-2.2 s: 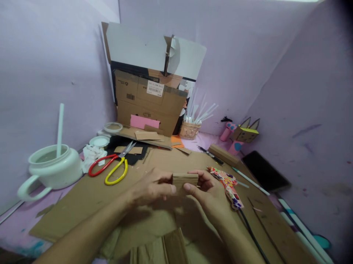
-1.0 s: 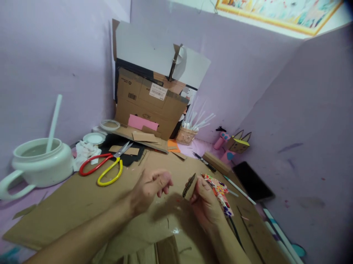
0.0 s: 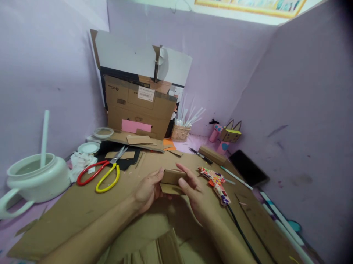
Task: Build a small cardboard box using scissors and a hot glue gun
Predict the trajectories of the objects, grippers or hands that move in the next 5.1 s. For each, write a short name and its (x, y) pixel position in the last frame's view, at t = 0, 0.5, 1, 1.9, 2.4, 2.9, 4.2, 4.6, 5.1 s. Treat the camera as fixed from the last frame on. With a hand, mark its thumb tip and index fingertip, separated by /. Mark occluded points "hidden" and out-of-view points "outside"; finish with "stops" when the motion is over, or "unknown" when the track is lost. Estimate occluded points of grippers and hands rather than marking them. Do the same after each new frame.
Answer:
folded cardboard strip: (173, 182) (177, 186) (159, 159) (170, 172) (171, 177) (174, 185) stops
U-shaped creased cardboard piece: (152, 250) (152, 250) (152, 250) (152, 250) (172, 199) (173, 202) (173, 204) (172, 202) (172, 198)
left hand: (166, 168)/(177, 171) (183, 204)/(186, 185) (145, 160)/(153, 152) (153, 172)/(161, 163) (155, 184)/(166, 175) (157, 197)/(167, 186) (163, 206)/(165, 170) (164, 201)/(166, 167) (162, 198)/(175, 176)
right hand: (179, 179)/(177, 165) (181, 189)/(180, 164) (175, 213)/(176, 206) (190, 168)/(184, 162) (180, 189)/(177, 170) (183, 195)/(177, 177) (177, 208)/(179, 166) (176, 208)/(175, 173) (176, 203)/(173, 177)

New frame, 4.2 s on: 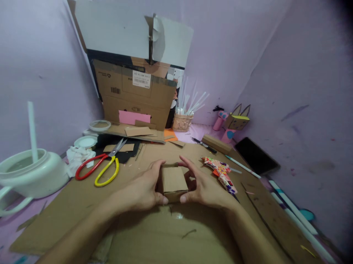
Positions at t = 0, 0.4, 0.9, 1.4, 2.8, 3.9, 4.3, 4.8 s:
folded cardboard strip: (174, 179) (174, 177) (174, 178) (174, 174) (172, 172) (173, 197) (166, 172) (169, 183)
U-shaped creased cardboard piece: (174, 197) (174, 194) (173, 191) (174, 184) (183, 165) (157, 203) (172, 183) (163, 201)
left hand: (164, 199)/(165, 161) (165, 193)/(167, 158) (163, 191)/(176, 167) (167, 184)/(174, 164) (166, 176)/(173, 164) (149, 195)/(170, 172) (153, 185)/(166, 158) (159, 198)/(177, 167)
right hand: (179, 201)/(180, 156) (178, 200)/(176, 164) (178, 195)/(174, 168) (178, 186)/(177, 168) (177, 186)/(183, 153) (173, 210)/(170, 181) (183, 182)/(179, 157) (173, 190)/(172, 180)

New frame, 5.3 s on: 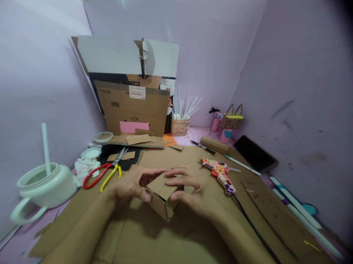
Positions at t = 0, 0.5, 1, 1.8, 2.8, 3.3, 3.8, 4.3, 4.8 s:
folded cardboard strip: (163, 187) (166, 173) (170, 170) (176, 172) (177, 167) (171, 166) (172, 164) (173, 173) (171, 174)
U-shaped creased cardboard piece: (159, 206) (165, 188) (170, 186) (176, 185) (174, 183) (170, 179) (172, 178) (173, 159) (171, 160)
left hand: (154, 202)/(172, 173) (160, 189)/(166, 160) (165, 186)/(164, 156) (163, 171)/(169, 163) (166, 189)/(164, 176) (164, 180)/(161, 166) (166, 181)/(162, 164) (155, 181)/(162, 157) (157, 183)/(163, 158)
right hand: (167, 196)/(164, 187) (167, 193)/(169, 164) (175, 185)/(172, 171) (187, 163)/(181, 163) (181, 176)/(181, 165) (174, 182)/(175, 159) (178, 178)/(178, 160) (186, 184)/(186, 158) (189, 186)/(179, 161)

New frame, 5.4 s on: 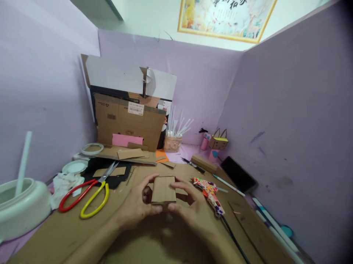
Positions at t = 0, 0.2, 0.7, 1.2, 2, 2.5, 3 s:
folded cardboard strip: (164, 189) (164, 190) (164, 191) (163, 193) (165, 201) (165, 204) (165, 204)
U-shaped creased cardboard piece: (164, 206) (164, 208) (165, 210) (163, 210) (165, 214) (167, 221) (166, 221)
left hand: (165, 209)/(158, 177) (163, 210)/(158, 179) (163, 203)/(162, 184) (162, 203)/(164, 188) (161, 219)/(172, 189) (153, 225)/(167, 196) (155, 223)/(167, 197)
right hand: (168, 207)/(170, 188) (168, 206)/(170, 188) (170, 201)/(170, 188) (169, 201)/(169, 189) (169, 219)/(168, 194) (210, 205)/(214, 194) (205, 198)/(211, 204)

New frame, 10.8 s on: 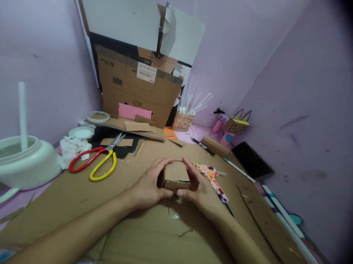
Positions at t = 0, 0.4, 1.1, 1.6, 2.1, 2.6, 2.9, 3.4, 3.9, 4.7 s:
left hand: (172, 191)/(174, 160) (170, 191)/(171, 158) (174, 192)/(171, 158) (175, 188)/(175, 161) (174, 189)/(176, 161) (175, 189)/(182, 166) (175, 188)/(181, 166) (173, 191)/(178, 165) (172, 191)/(177, 165) (170, 191)/(182, 168)
right hand: (176, 190)/(180, 157) (172, 190)/(180, 159) (176, 189)/(181, 160) (177, 189)/(178, 165) (178, 189)/(178, 165) (178, 188)/(178, 166) (178, 188)/(177, 167) (177, 193)/(178, 166) (181, 192)/(179, 167) (181, 190)/(178, 169)

